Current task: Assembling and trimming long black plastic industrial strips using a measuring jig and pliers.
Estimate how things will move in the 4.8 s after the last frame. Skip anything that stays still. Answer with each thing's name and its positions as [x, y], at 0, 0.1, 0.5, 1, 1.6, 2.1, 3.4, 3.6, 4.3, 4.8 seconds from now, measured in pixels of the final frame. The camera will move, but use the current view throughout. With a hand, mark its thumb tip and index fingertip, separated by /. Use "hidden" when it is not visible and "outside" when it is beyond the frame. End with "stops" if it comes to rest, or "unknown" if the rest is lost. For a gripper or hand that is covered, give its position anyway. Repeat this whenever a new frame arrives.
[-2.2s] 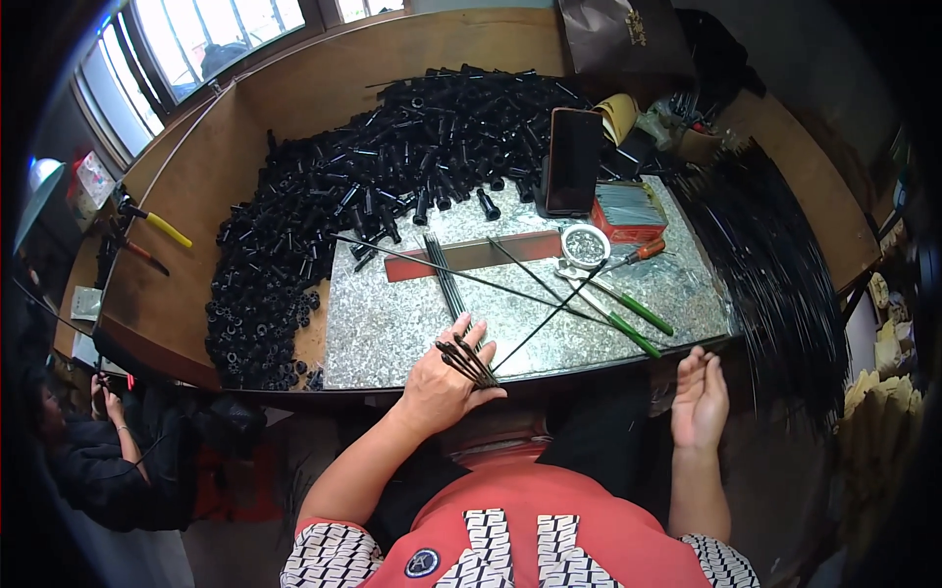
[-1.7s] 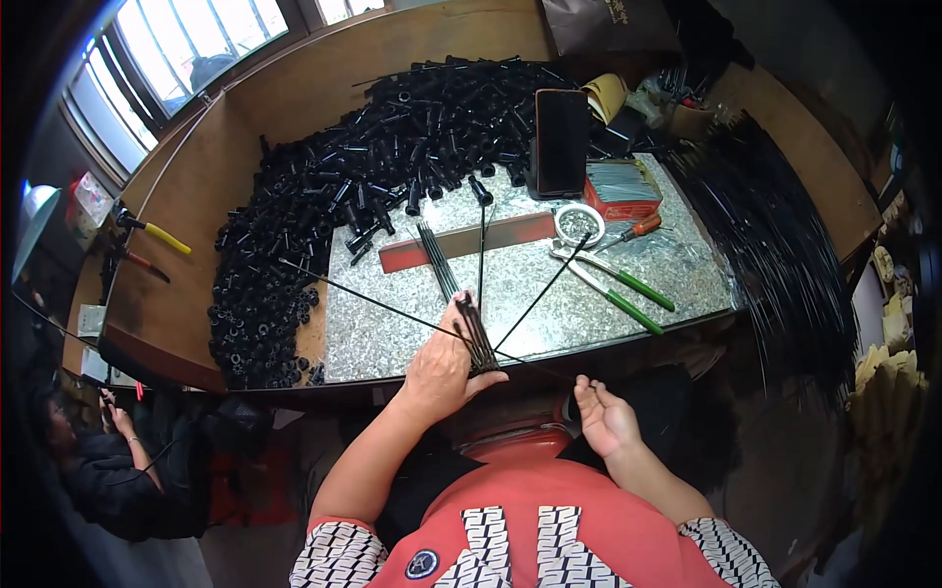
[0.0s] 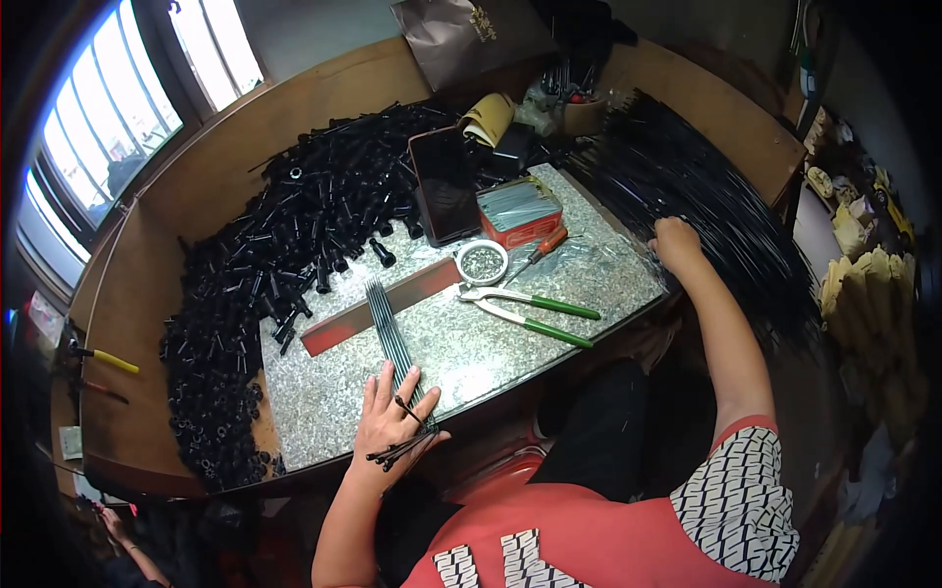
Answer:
single black umbrella rib: hidden hidden hidden [662, 178] [427, 198] [416, 275] hidden hidden hidden hidden
thin metal wire: hidden hidden hidden hidden hidden hidden hidden hidden [460, 217] [392, 284]
left hand: [443, 438]/[433, 390] [443, 438]/[432, 391] [447, 439]/[423, 382] [450, 439]/[417, 376] [449, 433]/[413, 376] [449, 433]/[410, 378] [447, 436]/[426, 382] [447, 435]/[425, 380] [446, 442]/[416, 374] [448, 434]/[415, 376]
right hand: [655, 240]/[660, 236] [656, 243]/[662, 239] [661, 237]/[660, 237] [681, 189]/[678, 181] [442, 205]/[446, 212] [428, 287]/[431, 291] [519, 261]/[515, 254] [535, 200]/[536, 196] [491, 219]/[481, 215] [416, 278]/[402, 273]

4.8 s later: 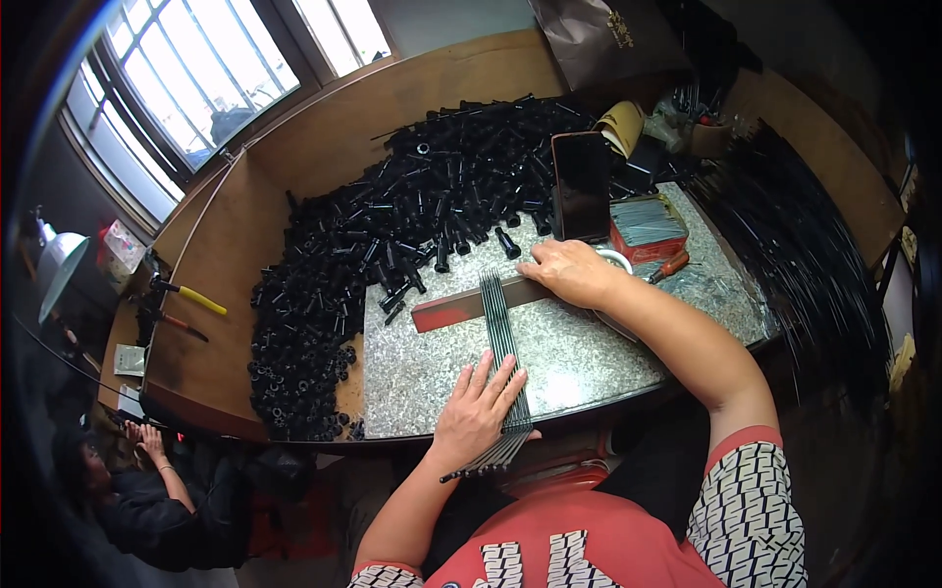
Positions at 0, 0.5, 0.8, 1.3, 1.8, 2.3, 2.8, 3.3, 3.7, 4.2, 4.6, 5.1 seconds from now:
left hand: [538, 433]/[521, 372] [538, 432]/[521, 372] [537, 432]/[520, 372] [535, 434]/[520, 372] [538, 434]/[520, 368] [533, 428]/[530, 368] [527, 431]/[528, 367] [505, 410]/[526, 367] [530, 419]/[524, 368] [539, 427]/[524, 369] stops
right hand: [540, 275]/[525, 267] [536, 274]/[520, 266] [534, 274]/[526, 270] [530, 275]/[525, 272] [535, 269]/[532, 267] [530, 264]/[528, 263] [665, 223]/[667, 221] [583, 247]/[571, 241] [541, 269]/[522, 260] [536, 269]/[517, 260] [535, 268]/[527, 264] [521, 269]/[519, 264]

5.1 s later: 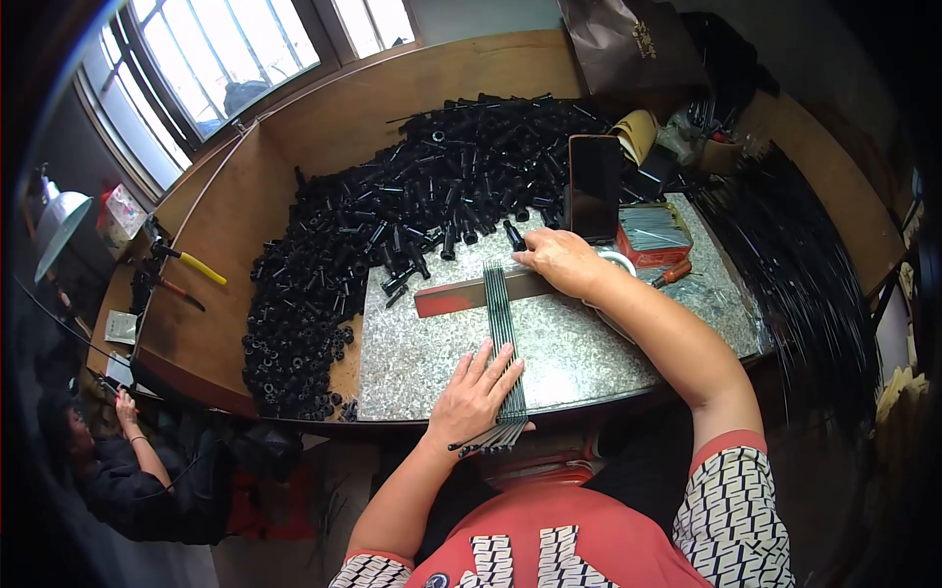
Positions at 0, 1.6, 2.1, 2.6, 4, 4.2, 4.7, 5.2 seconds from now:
bundle of black umbrella ribs: [503, 344] hidden hidden [503, 344] [483, 357] stops
thin metal wire: hidden hidden hidden hidden [541, 379] [539, 382] [550, 388] [536, 406]
right hand: [526, 263]/[524, 259] [522, 264]/[511, 259] [525, 267]/[501, 257] [676, 232]/[672, 232] [609, 378]/[557, 367] [604, 383]/[552, 371] [615, 371]/[575, 365] [594, 403]/[541, 395]

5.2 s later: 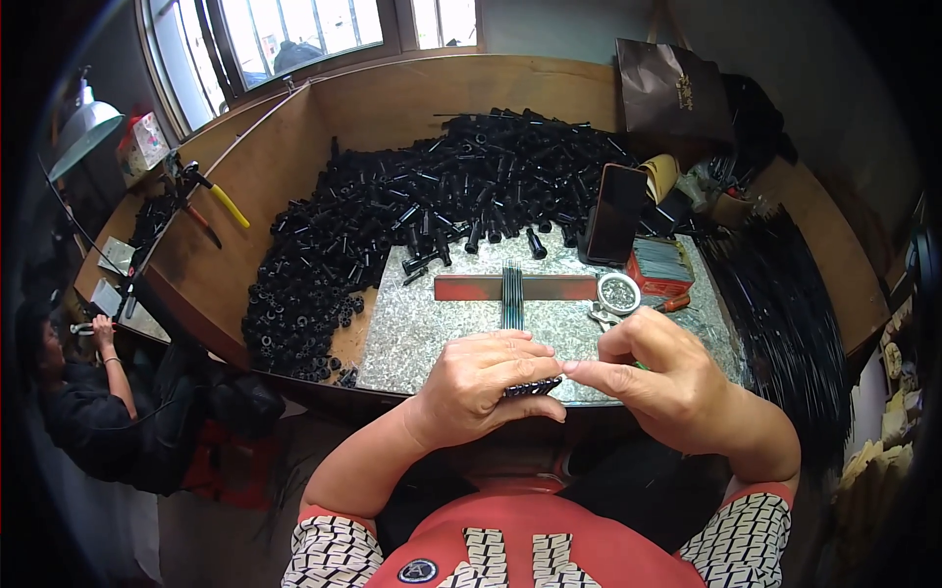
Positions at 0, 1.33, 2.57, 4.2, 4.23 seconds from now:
bundle of black umbrella ribs: [512, 328] [515, 349] [460, 381] [573, 380] [575, 380]
thin metal wire: [564, 375] [520, 399] hidden hidden hidden
left hand: [557, 421]/[558, 368] [522, 424]/[534, 359] [435, 351]/[445, 350] [578, 381]/[585, 299] [583, 386]/[590, 302]
right hand: [610, 381]/[574, 361] [561, 397]/[545, 375] [502, 503]/[482, 467] [541, 448]/[521, 431] [550, 436]/[527, 425]

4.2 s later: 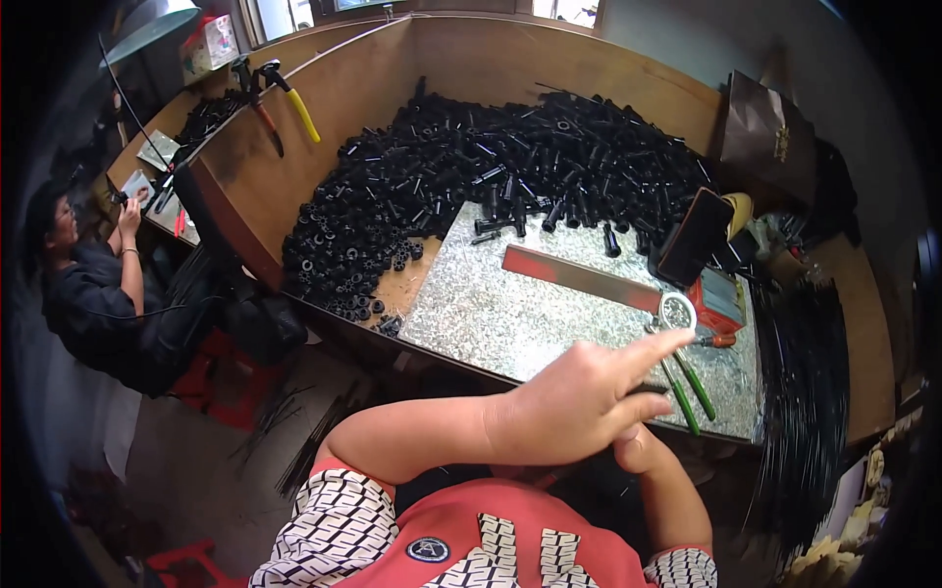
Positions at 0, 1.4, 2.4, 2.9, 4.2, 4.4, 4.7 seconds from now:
bundle of black umbrella ribs: [646, 391] [563, 425] [556, 424] stops
small black plastic notch cap: hidden [511, 286] [552, 328] [553, 334] [559, 337] stops
left hand: [662, 400]/[695, 322] [511, 293]/[503, 271] [545, 326]/[558, 306] [545, 332]/[561, 309] [551, 336]/[568, 313] [551, 337]/[570, 318] [546, 353]/[562, 337]
right hand: [598, 439]/[573, 420] [566, 384]/[562, 394] [566, 381]/[556, 394] [560, 382]/[551, 390] stops

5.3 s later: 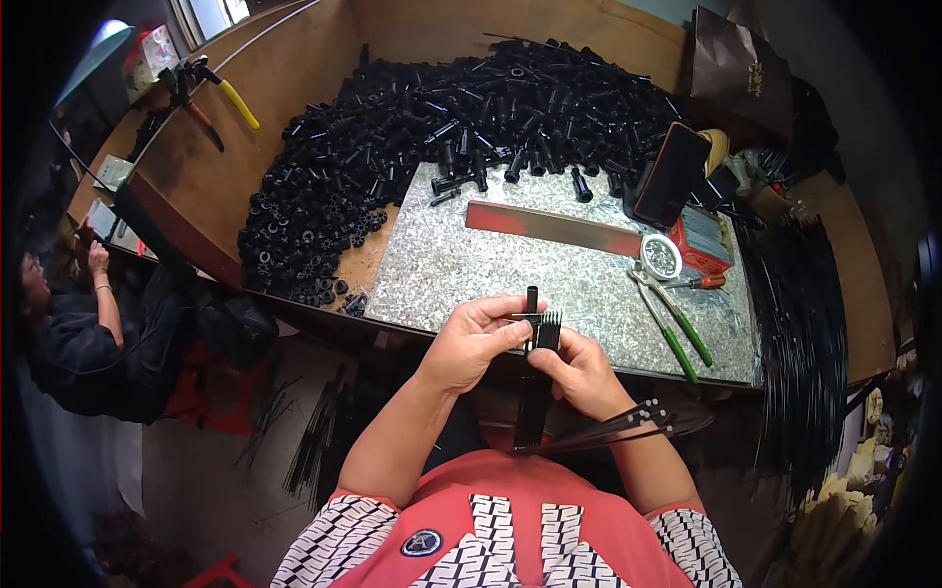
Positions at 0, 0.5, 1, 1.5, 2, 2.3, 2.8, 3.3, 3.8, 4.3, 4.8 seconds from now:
small black plastic notch cap: [531, 304] [536, 308] [526, 306] [515, 303] [526, 309] [537, 306] [545, 304] [548, 301] [557, 307] [549, 311] [549, 308]
black plastic runner sleeve: [580, 185] [580, 185] [580, 185] [580, 185] [580, 185] [580, 185] [580, 185] [585, 178] [552, 271] [545, 280] [544, 274]
left hand: [527, 327]/[540, 305] [538, 334]/[545, 308] [516, 322]/[529, 307] [498, 314]/[523, 306] [509, 321]/[540, 313] [520, 319]/[547, 308] [529, 313]/[555, 308] [532, 311]/[563, 301] [538, 313]/[568, 303] [537, 316]/[569, 326] [535, 311]/[569, 322]
right hand: [532, 353]/[532, 355] [534, 352]/[531, 356] [523, 351]/[532, 363] [520, 353]/[533, 370] [528, 352]/[528, 367] [539, 352]/[538, 356] [599, 308]/[603, 306] [586, 186]/[593, 165] [572, 267]/[555, 224] [554, 283]/[547, 250] [552, 279]/[544, 248]

